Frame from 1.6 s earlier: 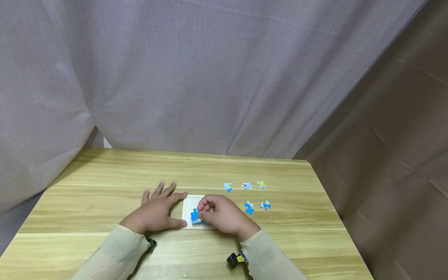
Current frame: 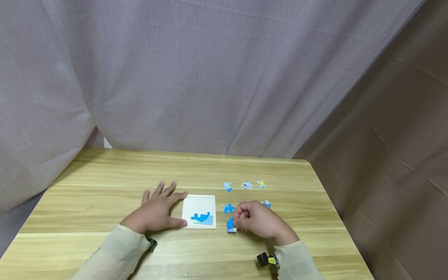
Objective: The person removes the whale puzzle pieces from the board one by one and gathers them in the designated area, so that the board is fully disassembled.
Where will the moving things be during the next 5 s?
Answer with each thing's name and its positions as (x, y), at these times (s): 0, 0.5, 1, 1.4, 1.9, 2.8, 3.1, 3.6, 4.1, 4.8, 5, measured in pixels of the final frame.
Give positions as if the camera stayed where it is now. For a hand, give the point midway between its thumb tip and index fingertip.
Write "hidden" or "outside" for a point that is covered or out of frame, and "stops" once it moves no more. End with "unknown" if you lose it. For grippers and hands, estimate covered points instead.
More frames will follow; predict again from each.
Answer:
right hand: (242, 221) (240, 225) (240, 225) (239, 225) (239, 223) (230, 210) (223, 211) (213, 211) (207, 211) (208, 218) (208, 219)

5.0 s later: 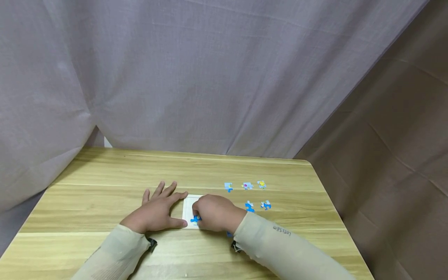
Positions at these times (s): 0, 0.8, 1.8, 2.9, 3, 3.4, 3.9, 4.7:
blue whale belly edge puzzle piece: (197, 219) (197, 220) (197, 221) (228, 217) (232, 216) (244, 219) (252, 226) (254, 228)
right hand: (208, 219) (208, 219) (209, 217) (238, 212) (241, 211) (253, 214) (260, 222) (262, 224)

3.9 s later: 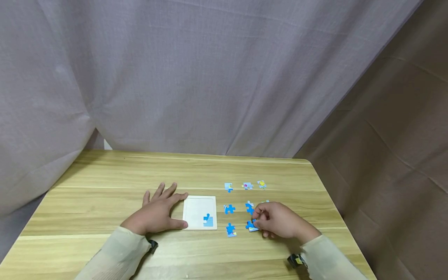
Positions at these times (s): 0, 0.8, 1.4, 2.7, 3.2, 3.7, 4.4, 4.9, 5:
right hand: (261, 222) (263, 224) (261, 221) (218, 216) (215, 219) stops

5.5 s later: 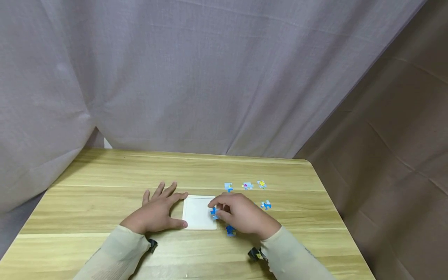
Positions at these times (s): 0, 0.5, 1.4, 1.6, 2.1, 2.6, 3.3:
pale blue corner puzzle piece: (215, 214) (235, 203) (272, 211) (273, 216) (271, 223) stops
right hand: (220, 208) (243, 200) (280, 208) (281, 212) (279, 219) stops

